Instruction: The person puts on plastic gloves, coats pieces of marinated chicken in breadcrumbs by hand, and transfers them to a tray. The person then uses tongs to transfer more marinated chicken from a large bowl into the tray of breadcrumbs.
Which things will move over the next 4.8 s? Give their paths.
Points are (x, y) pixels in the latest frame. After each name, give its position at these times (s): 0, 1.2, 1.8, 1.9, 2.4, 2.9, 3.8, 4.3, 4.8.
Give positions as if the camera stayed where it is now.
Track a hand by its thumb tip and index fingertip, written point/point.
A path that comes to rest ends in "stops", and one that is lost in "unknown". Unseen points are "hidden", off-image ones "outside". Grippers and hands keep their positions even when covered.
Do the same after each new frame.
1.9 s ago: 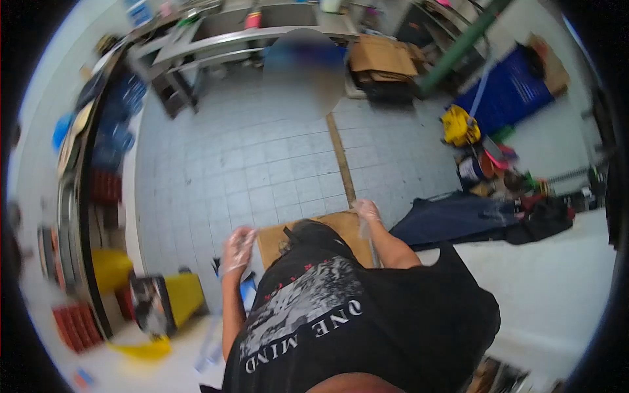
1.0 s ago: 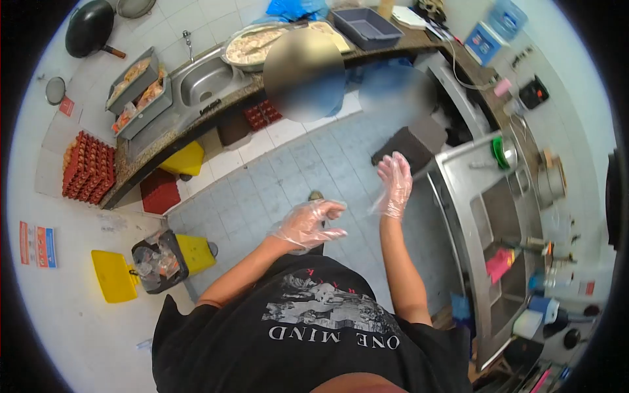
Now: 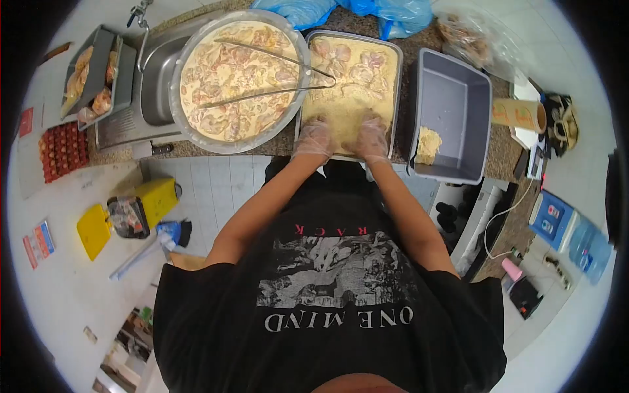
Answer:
chicken piece: (376, 90) hidden hidden hidden (373, 102) (373, 114) (368, 115) (369, 105) (366, 104)
chicken piece: (332, 75) hidden hidden hidden (330, 103) (329, 116) (329, 121) (345, 106) (335, 106)
left hand: (329, 137)/(324, 127) (326, 137)/(319, 119) (329, 143)/(325, 128) (342, 144)/(339, 131) (346, 114)/(339, 88) (347, 132)/(339, 101) (339, 130)/(333, 126) (342, 108)/(338, 99) (331, 137)/(321, 129)
right hand: (347, 141)/(366, 113) (364, 135)/(367, 118) (362, 142)/(364, 132) (351, 144)/(349, 136) (362, 113)/(364, 94) (357, 128)/(365, 103) (362, 126)/(363, 125) (371, 102)/(371, 91) (365, 138)/(369, 132)

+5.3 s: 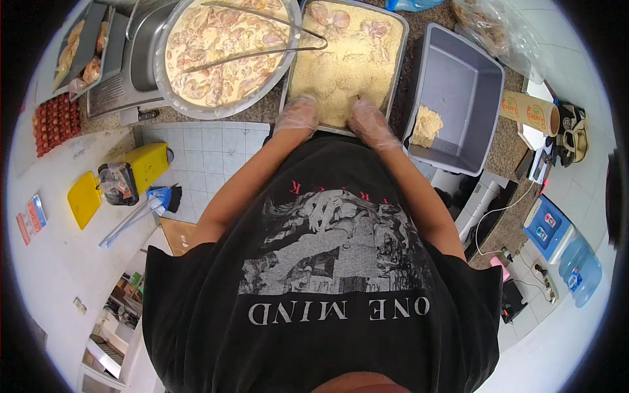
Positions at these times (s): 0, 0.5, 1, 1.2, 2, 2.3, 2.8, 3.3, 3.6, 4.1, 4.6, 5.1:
chicken piece: (358, 74) (359, 78) (360, 82) (361, 76) (362, 90) (457, 105) (425, 106) (435, 106) stops
chicken piece: (324, 74) (326, 78) (325, 84) (318, 78) hidden hidden hidden (346, 70) (335, 68) (385, 81) (431, 92) (430, 88)
left hand: (316, 112)/(308, 102) (340, 97)/(334, 67) (342, 109)/(329, 86) (332, 95)/(319, 71) (306, 108)/(298, 85) (300, 110)/(295, 89) (304, 111)/(297, 92) (322, 79)/(310, 72) (307, 81)/(308, 76) (301, 88)/(303, 86) (294, 88)/(300, 91) (297, 95)/(299, 96)
right hand: (350, 118)/(355, 106) (351, 87)/(350, 64) (358, 90)/(355, 84) (359, 85)/(357, 79) (369, 93)/(374, 82) (457, 107)/(457, 96) (429, 102)/(428, 94) (333, 76)/(344, 70) (333, 75)/(345, 63) (397, 76)/(393, 69) (439, 99)/(429, 83) (433, 99)/(428, 93)

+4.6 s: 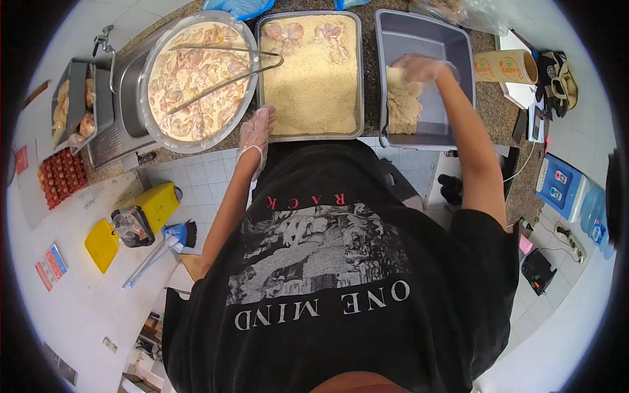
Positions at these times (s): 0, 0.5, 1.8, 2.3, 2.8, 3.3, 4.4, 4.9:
chicken piece: (337, 52) (337, 52) hidden hidden (325, 64) (322, 71) (322, 64) (329, 67)
chicken piece: (294, 31) (294, 31) (294, 31) (294, 31) (288, 75) (288, 77) (284, 76) (295, 79)
left hand: (263, 108)/(272, 109) (268, 113)/(273, 114) (317, 72)/(294, 56) (305, 82)/(289, 69) (298, 88)/(290, 70) (303, 91)/(296, 64) (292, 80)/(282, 82) (293, 87)/(275, 70)
right hand: (408, 81)/(395, 69) (402, 83)/(396, 79) (320, 72)/(328, 60) (308, 80)/(311, 70) (311, 71)/(314, 59) (314, 87)/(313, 62) (318, 70)/(316, 64) (334, 69)/(342, 60)

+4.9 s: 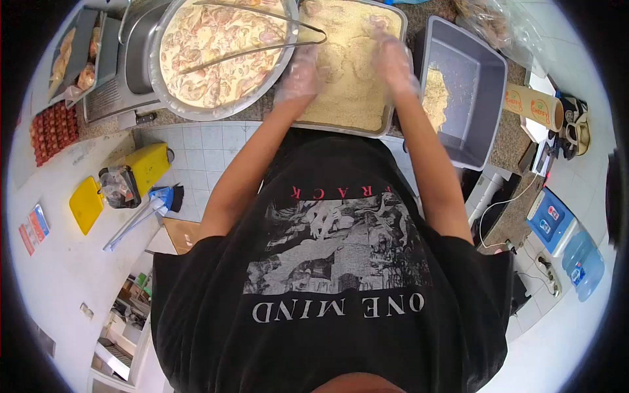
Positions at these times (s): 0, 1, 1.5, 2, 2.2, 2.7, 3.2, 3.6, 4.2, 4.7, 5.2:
chicken piece: (365, 57) (366, 67) (366, 60) (368, 58) (361, 72) (461, 73) (435, 69) (440, 67) stops
chicken piece: (329, 62) (328, 68) (324, 70) (324, 72) (324, 72) (324, 72) (324, 72) (335, 64) (334, 59) (469, 71) (439, 54)
left hand: (326, 70)/(310, 47) (347, 96)/(333, 64) (346, 85)/(328, 62) (320, 95)/(308, 76) (321, 97)/(309, 79) (311, 98)/(307, 81) (310, 100)/(305, 84) (324, 97)/(316, 79) (314, 105)/(307, 88) (311, 99)/(307, 82) (315, 98)/(310, 83)
right hand: (370, 60)/(379, 53) (362, 74)/(361, 68) (359, 63)/(354, 49) (378, 58)/(375, 47) (371, 70)/(366, 60) (469, 72)/(466, 67) (437, 70)/(439, 63) (331, 58)/(341, 48) (335, 55)/(348, 44) (468, 67)/(474, 62) (459, 75)/(458, 71)

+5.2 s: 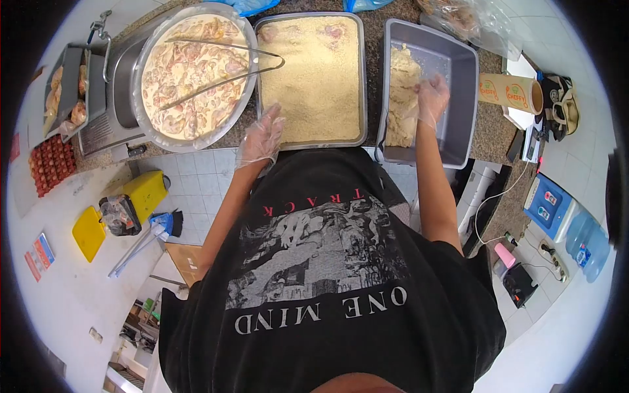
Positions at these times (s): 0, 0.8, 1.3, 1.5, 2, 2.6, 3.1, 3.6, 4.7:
chicken piece: (331, 32) (331, 32) (331, 32) (331, 32) (327, 33) (322, 49) (327, 50) (331, 51) (327, 41)
chicken piece: (268, 33) (268, 33) (268, 33) (268, 33) (280, 39) (289, 51) (287, 56) (286, 62) (296, 67)
left hand: (281, 121)/(276, 107) (297, 99)/(292, 91) (296, 86)/(287, 67) (309, 77)/(295, 59) (295, 45)/(286, 38) (308, 95)/(298, 83) (311, 99)/(303, 88) (304, 73)/(286, 50) (300, 72)/(303, 69)
right hand: (425, 75)/(425, 70) (328, 93)/(325, 80) (321, 79)/(325, 54) (316, 76)/(322, 55) (317, 44)/(320, 36) (318, 92)/(326, 78) (312, 97)/(322, 85) (323, 66)/(326, 50) (333, 41)/(320, 34)

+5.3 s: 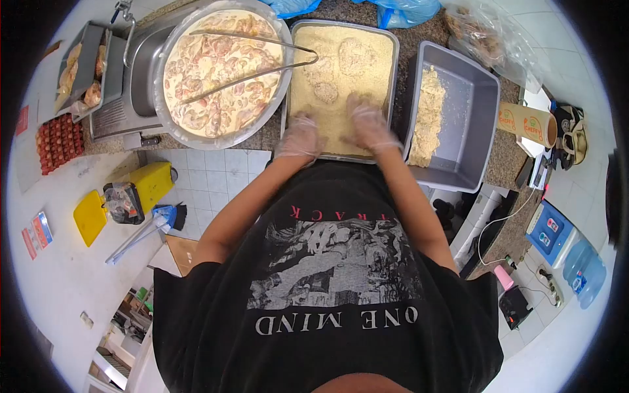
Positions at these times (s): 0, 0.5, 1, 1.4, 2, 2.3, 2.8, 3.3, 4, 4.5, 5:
chicken piece: (355, 56) (355, 56) (355, 56) (352, 58) (356, 63) (351, 54) (342, 94) (387, 94) (434, 76) stops
chicken piece: (322, 85) (322, 85) (322, 85) (318, 84) (315, 92) (317, 92) (321, 92) (325, 93) (325, 93) (332, 81) (340, 68)
left hand: (314, 134)/(312, 119) (333, 98)/(320, 71) (341, 122)/(333, 111) (339, 110)/(327, 76) (335, 112)/(318, 79) (332, 127)/(317, 96) (298, 142)/(283, 118) (300, 134)/(289, 109) (301, 131)/(292, 107) (312, 135)/(304, 110) (295, 140)/(285, 117)
right hand: (348, 130)/(354, 108) (364, 77)/(375, 56) (341, 103)/(343, 86) (343, 66)/(347, 50) (356, 74)/(351, 63) (349, 62)/(342, 45) (352, 81)/(350, 77) (393, 95)/(397, 84) (443, 78)/(448, 73) (347, 75)/(354, 60) (337, 67)/(346, 55)

